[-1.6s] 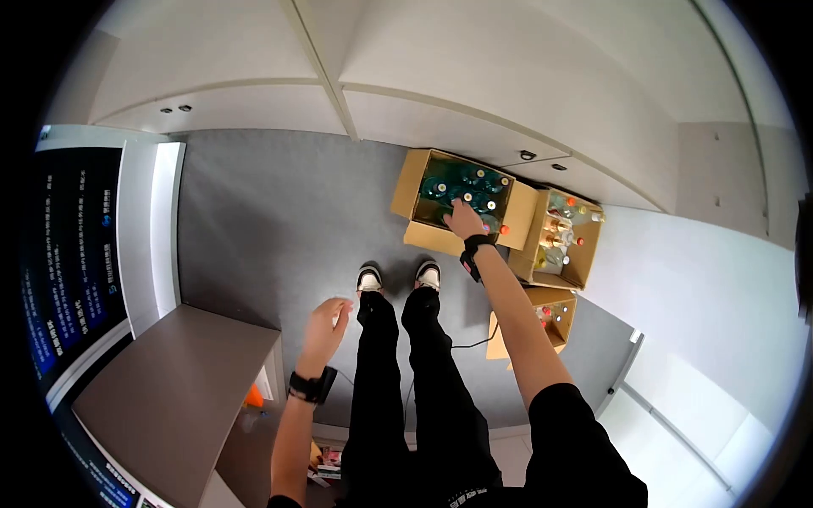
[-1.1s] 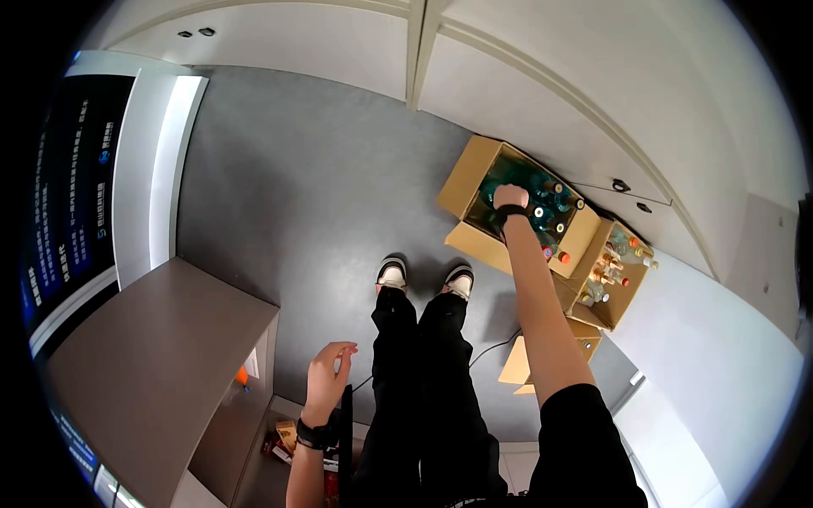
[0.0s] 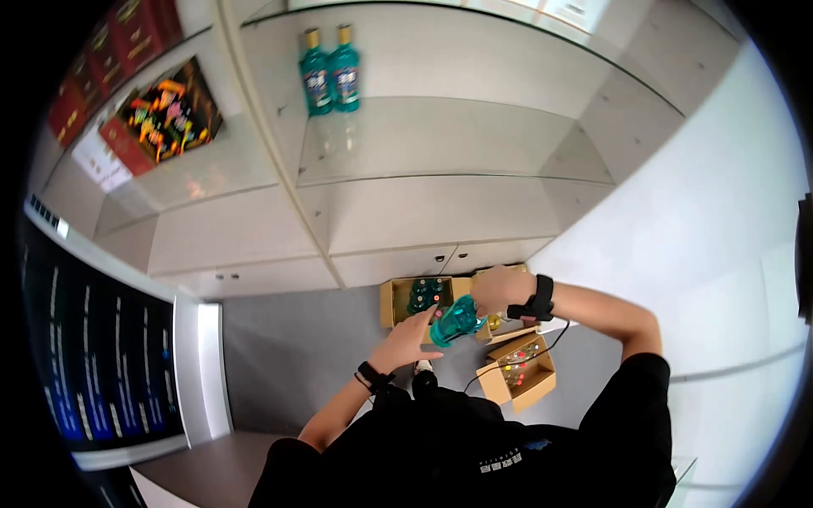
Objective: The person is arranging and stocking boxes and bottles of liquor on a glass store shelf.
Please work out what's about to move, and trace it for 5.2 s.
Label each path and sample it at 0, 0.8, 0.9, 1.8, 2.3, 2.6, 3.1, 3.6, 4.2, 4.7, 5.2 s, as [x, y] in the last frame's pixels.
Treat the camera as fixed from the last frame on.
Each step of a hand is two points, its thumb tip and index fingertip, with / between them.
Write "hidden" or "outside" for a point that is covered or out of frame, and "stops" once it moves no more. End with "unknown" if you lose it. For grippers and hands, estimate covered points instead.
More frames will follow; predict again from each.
teal liquor bottle with gold cap: [457, 320] [473, 278] [487, 259] [500, 266] [423, 154] [398, 124] [393, 116] [392, 107] [385, 92] [370, 78] [371, 66]
left hand: [439, 351]/[433, 307] [465, 316]/[466, 264] [475, 309]/[475, 249] [491, 311]/[474, 268] [428, 198]/[412, 165] [404, 159]/[393, 125] [397, 149]/[384, 127] [397, 143]/[380, 133] [378, 170]/[373, 149] stops
right hand: [478, 315]/[488, 300] [516, 320]/[514, 275] [494, 337]/[490, 281] [476, 323]/[465, 279] [419, 204]/[420, 172] [398, 166]/[402, 145] [392, 163]/[399, 141] [386, 158]/[401, 137] [377, 136]/[392, 119] [366, 118]/[377, 105] [367, 107]/[376, 88]

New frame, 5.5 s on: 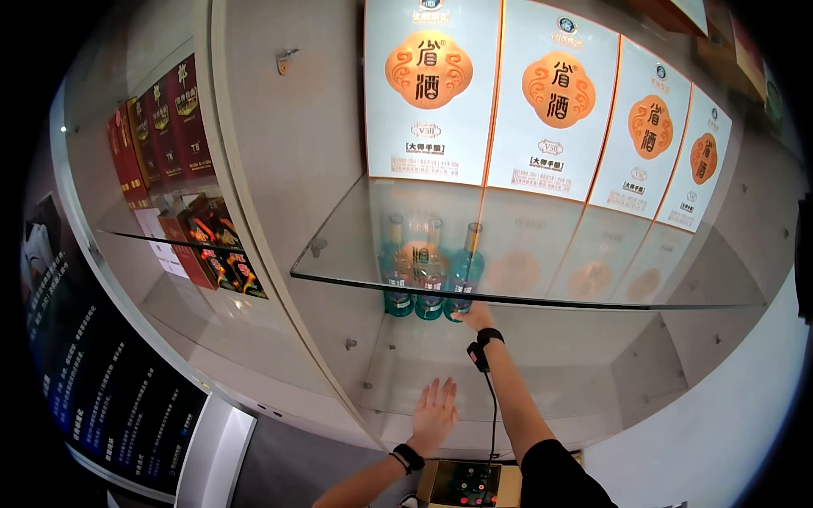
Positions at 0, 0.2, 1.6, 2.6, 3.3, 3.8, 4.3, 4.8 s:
teal liquor bottle with gold cap: hidden hidden [459, 483] [459, 483] [454, 483] [456, 507] outside outside
left hand: [453, 404]/[454, 382] [453, 405]/[453, 383] outside outside outside outside outside outside
right hand: [452, 315]/[462, 294] [451, 312]/[462, 293] outside [461, 491]/[468, 486] [458, 483]/[464, 485] outside outside outside

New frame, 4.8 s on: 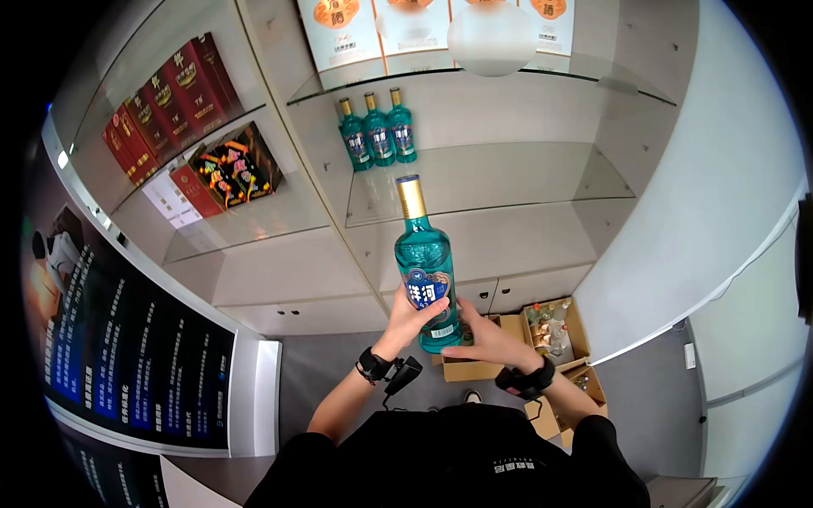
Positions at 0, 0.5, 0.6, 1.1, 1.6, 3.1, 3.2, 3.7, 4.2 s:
teal liquor bottle with gold cap: [426, 271] [474, 256] [482, 259] [488, 235] [463, 164] [438, 160] stops
left hand: [448, 302]/[434, 273] [485, 288]/[475, 255] [485, 278]/[478, 253] [494, 242]/[486, 226] [472, 183]/[459, 153] [447, 171]/[434, 150] [447, 171]/[433, 151] [447, 175]/[436, 156] [408, 197]/[405, 184]
right hand: [446, 349]/[453, 294] [462, 321]/[481, 284] [472, 320]/[487, 284] [489, 297]/[487, 264] [456, 211]/[460, 183] [439, 194]/[442, 177] [438, 194]/[442, 176] [437, 195]/[450, 175] [435, 191]/[450, 175]

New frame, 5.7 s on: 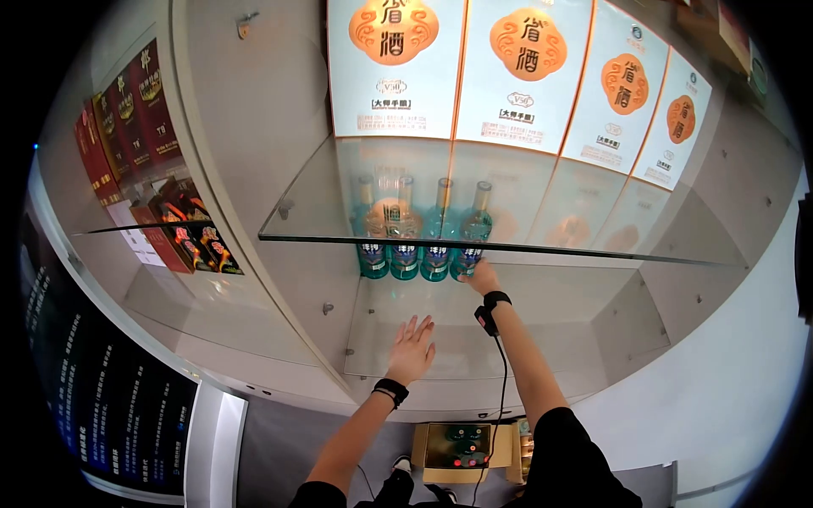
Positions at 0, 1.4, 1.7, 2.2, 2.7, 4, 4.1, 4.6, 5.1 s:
teal liquor bottle with gold cap: hidden [464, 446] [464, 446] [464, 446] [464, 445] outside outside [519, 495] [512, 479]
left hand: [432, 342]/[431, 322] [425, 502]/[429, 506] [412, 496]/[414, 500] outside outside outside outside outside outside/[550, 485]
right hand: [457, 275]/[476, 260] [500, 502]/[500, 503] [478, 497]/[478, 500] [465, 448]/[471, 441] [468, 444]/[473, 446] outside outside outside outside

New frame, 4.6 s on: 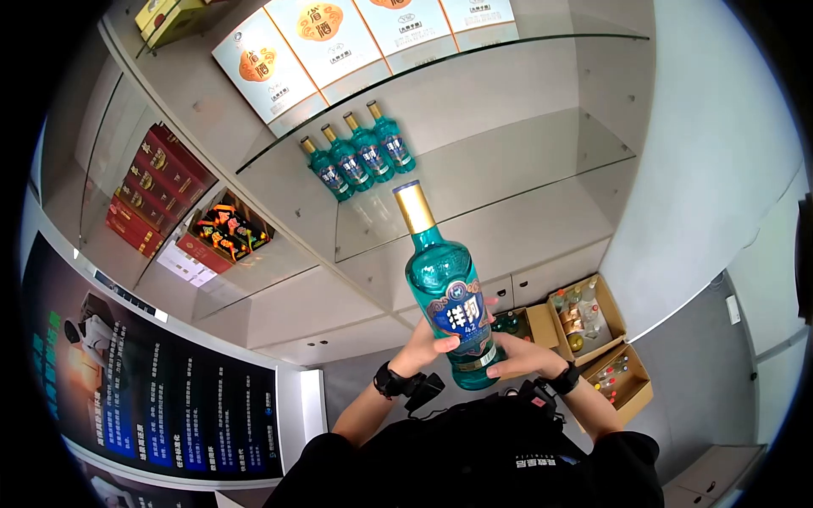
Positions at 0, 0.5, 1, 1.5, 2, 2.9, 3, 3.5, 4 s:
teal liquor bottle with gold cap: [448, 292] [460, 291] [456, 268] [451, 236] [481, 188] [447, 164] [445, 165] [445, 166] [438, 153]
left hand: [461, 338]/[476, 286] [468, 292]/[471, 274] [454, 279]/[458, 251] [447, 243]/[440, 211] [438, 192]/[426, 182] [426, 216]/[408, 205] unknown
right hand: [482, 370]/[463, 340] [475, 349]/[465, 323] [451, 312]/[449, 296] [437, 276]/[452, 258] [468, 222]/[476, 207] [439, 188]/[447, 162] [437, 189]/[446, 163] [435, 190]/[444, 165] [430, 176]/[443, 154]

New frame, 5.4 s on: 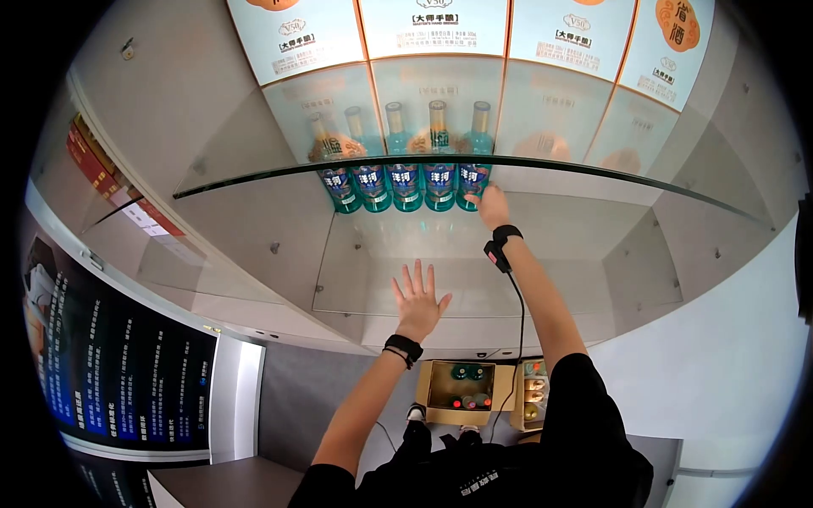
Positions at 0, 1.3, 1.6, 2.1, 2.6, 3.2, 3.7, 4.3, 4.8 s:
teal liquor bottle with gold cap: [475, 372] [475, 372] [475, 372] [475, 372] [475, 372] [475, 371] [477, 378] [471, 399] [478, 460]
right hand: [464, 194]/[486, 188] [461, 318]/[456, 309] [504, 419]/[503, 411] [549, 423]/[544, 428] [488, 427]/[493, 427] [476, 375]/[483, 363] [475, 381]/[482, 379] [486, 405]/[499, 404] outside/[503, 487]

